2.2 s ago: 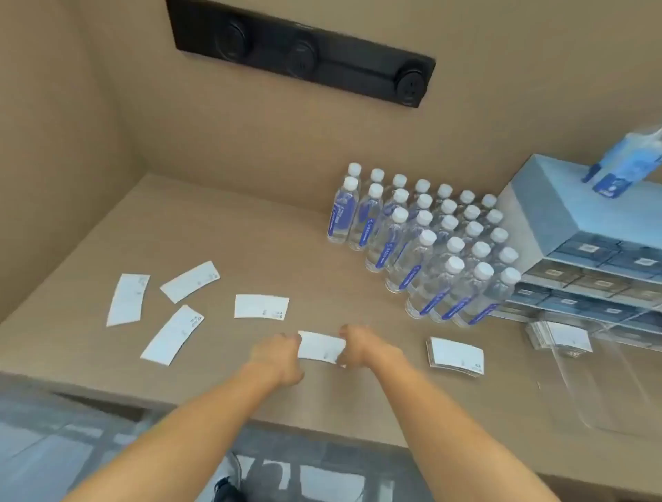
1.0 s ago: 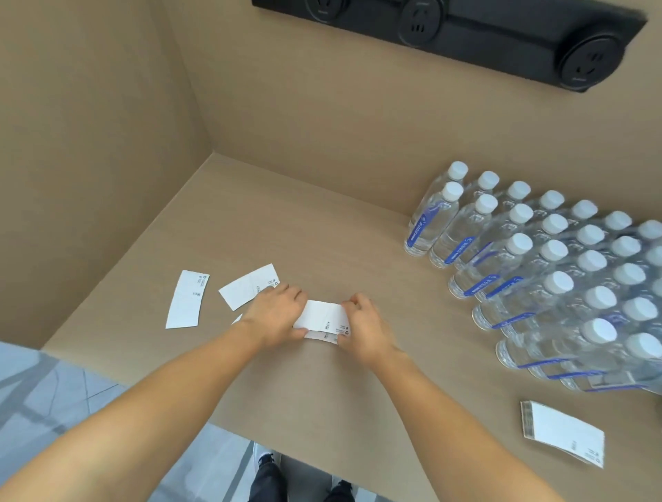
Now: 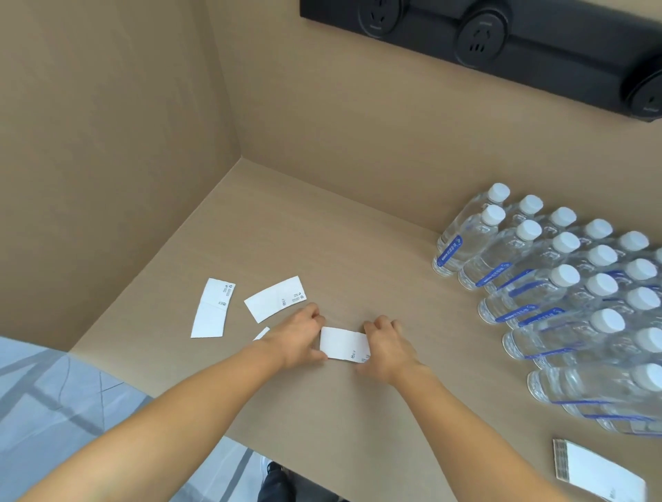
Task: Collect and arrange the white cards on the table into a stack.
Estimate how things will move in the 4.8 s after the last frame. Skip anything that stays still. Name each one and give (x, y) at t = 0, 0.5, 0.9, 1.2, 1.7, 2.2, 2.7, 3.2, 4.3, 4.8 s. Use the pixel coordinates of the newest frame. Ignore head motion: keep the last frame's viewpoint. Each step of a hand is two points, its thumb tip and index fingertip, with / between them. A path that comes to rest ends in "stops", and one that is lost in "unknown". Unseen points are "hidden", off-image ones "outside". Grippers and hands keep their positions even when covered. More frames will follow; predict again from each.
white card: (275, 298) (278, 297) (276, 299) (276, 303) (313, 296) (354, 328) (350, 343) (349, 346) hidden hidden
white card: (262, 333) (262, 333) (262, 333) (262, 333) (262, 333) (262, 333) (262, 333) (262, 333) (254, 363) (253, 364)
left hand: (325, 351)/(318, 326) (258, 308)/(249, 292) (261, 313)/(252, 294) (260, 316)/(251, 302) (294, 308)/(289, 286) (334, 338)/(332, 312) (332, 351)/(329, 326) (326, 351)/(328, 330) (234, 370)/(219, 351) (244, 394)/(224, 380)
right hand: (360, 361)/(366, 334) (310, 300)/(303, 285) (305, 297)/(291, 280) (305, 299)/(297, 289) (336, 308)/(337, 290) (379, 343)/(376, 322) (378, 355)/(374, 337) (379, 360)/(375, 341) (284, 342)/(279, 326) (285, 341)/(267, 335)

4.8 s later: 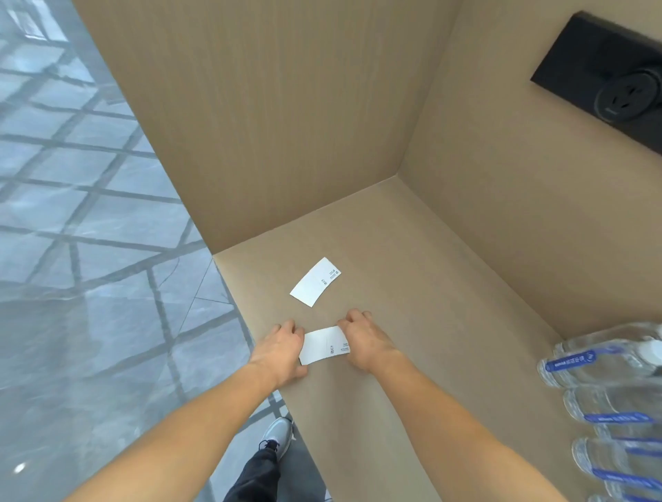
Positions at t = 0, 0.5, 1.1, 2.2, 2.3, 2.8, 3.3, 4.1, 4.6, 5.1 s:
white card: (324, 345) (334, 345) (412, 361) (408, 385) (408, 385) (404, 386) stops
white card: (316, 282) (316, 282) (316, 282) (316, 282) (316, 282) (316, 282) (316, 282) (312, 287) (313, 289) (315, 299)
left hand: (306, 363)/(297, 341) (314, 358)/(310, 334) (392, 364)/(399, 336) (389, 374)/(399, 359) (387, 374)/(398, 361) (380, 370)/(393, 359) (373, 343)/(371, 320) (301, 291)/(285, 283) (306, 305)/(292, 286) (289, 308)/(290, 288)
right hand: (358, 343)/(345, 329) (363, 356)/(360, 341) (436, 391)/(442, 370) (429, 415)/(438, 399) (429, 417)/(438, 401) (418, 421)/(438, 394) (402, 370)/(419, 353) (333, 288)/(326, 260) (336, 279)/(319, 264) (329, 309)/(333, 286)

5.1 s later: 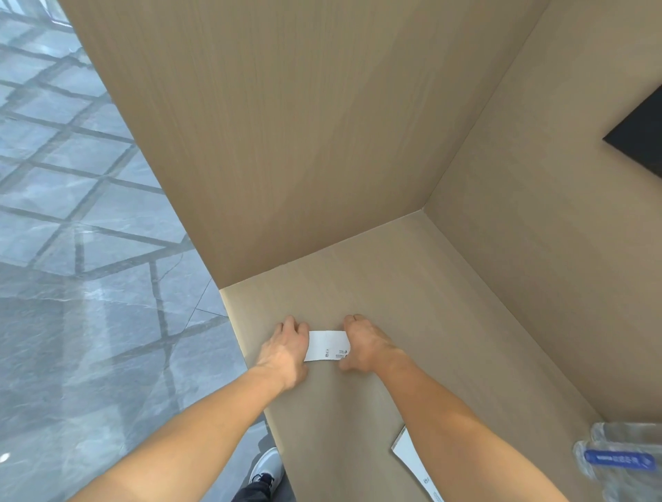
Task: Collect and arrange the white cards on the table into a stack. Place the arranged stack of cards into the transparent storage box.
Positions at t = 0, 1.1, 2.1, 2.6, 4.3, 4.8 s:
white card: (327, 346) (450, 466) (432, 470) (426, 467) outside outside
left hand: (299, 359)/(302, 335) (421, 460)/(439, 429) (405, 458)/(430, 437) (402, 455)/(410, 430) outside outside
right hand: (344, 363)/(348, 335) (449, 501)/(478, 479) outside/(458, 476) outside/(456, 479) outside outside

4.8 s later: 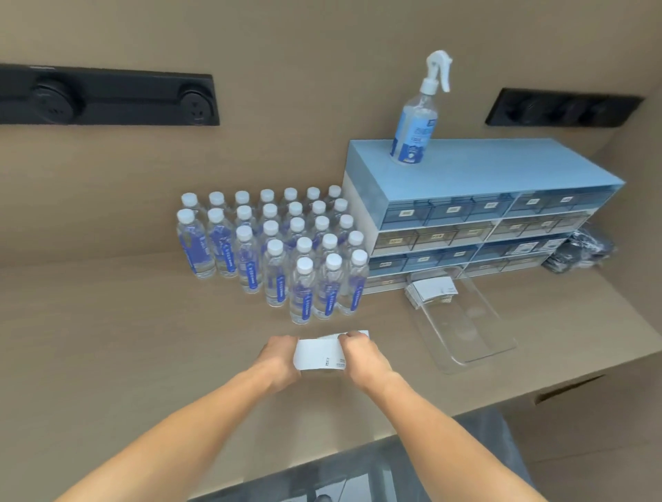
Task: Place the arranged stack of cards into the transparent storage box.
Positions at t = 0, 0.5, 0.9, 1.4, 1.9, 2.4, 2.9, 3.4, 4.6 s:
white card: (320, 353) (343, 341) (351, 336) (347, 341) (345, 343) (344, 344) (345, 343) stops
stack of white cards: (346, 334) (346, 334) (346, 334) (349, 353) (346, 353) (345, 353) (346, 351) (350, 350) (349, 346)
left hand: (295, 368)/(300, 355) (326, 352)/(323, 331) (334, 350)/(329, 331) (332, 357)/(326, 344) (332, 362)/(324, 343) (332, 364)/(325, 343) (340, 371)/(327, 341) (311, 305)/(320, 350) (340, 323)/(320, 332)
right hand: (356, 358)/(347, 348) (375, 348)/(367, 336) (381, 340)/(368, 330) (369, 347)/(363, 335) (370, 363)/(363, 340) (372, 352)/(362, 341) (367, 369)/(359, 327) (362, 307)/(372, 321) (352, 351)/(357, 328)

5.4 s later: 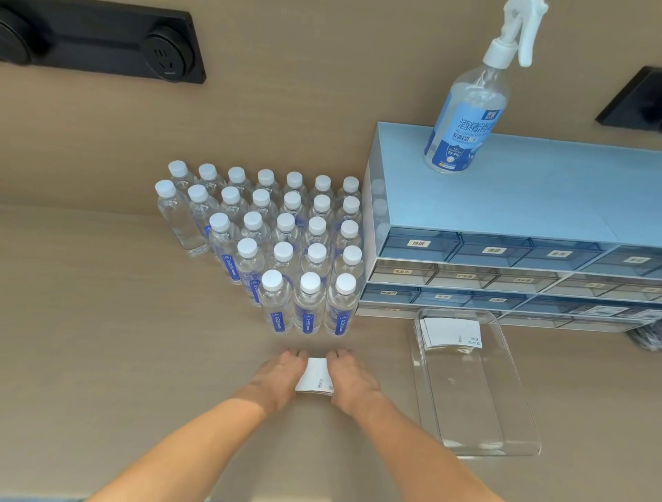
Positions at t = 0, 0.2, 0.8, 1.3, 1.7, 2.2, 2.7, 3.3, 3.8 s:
white card: (316, 375) (315, 375) (318, 378) (372, 354) (472, 365) (470, 369) (457, 373) stops
stack of white cards: (316, 380) (315, 380) (317, 383) (372, 359) (473, 370) (470, 374) (457, 376) stops
left hand: (289, 384)/(297, 363) (288, 381)/(296, 364) (293, 382)/(301, 365) (351, 366)/(355, 339) (461, 383)/(449, 352) (447, 388)/(442, 359) (427, 378)/(431, 360) (428, 368)/(431, 359) (431, 368)/(433, 356)
right hand: (341, 389)/(333, 360) (342, 391)/(333, 362) (343, 399)/(338, 372) (402, 371)/(395, 343) (490, 384)/(490, 355) (498, 390)/(487, 360) (488, 385)/(470, 358) stops

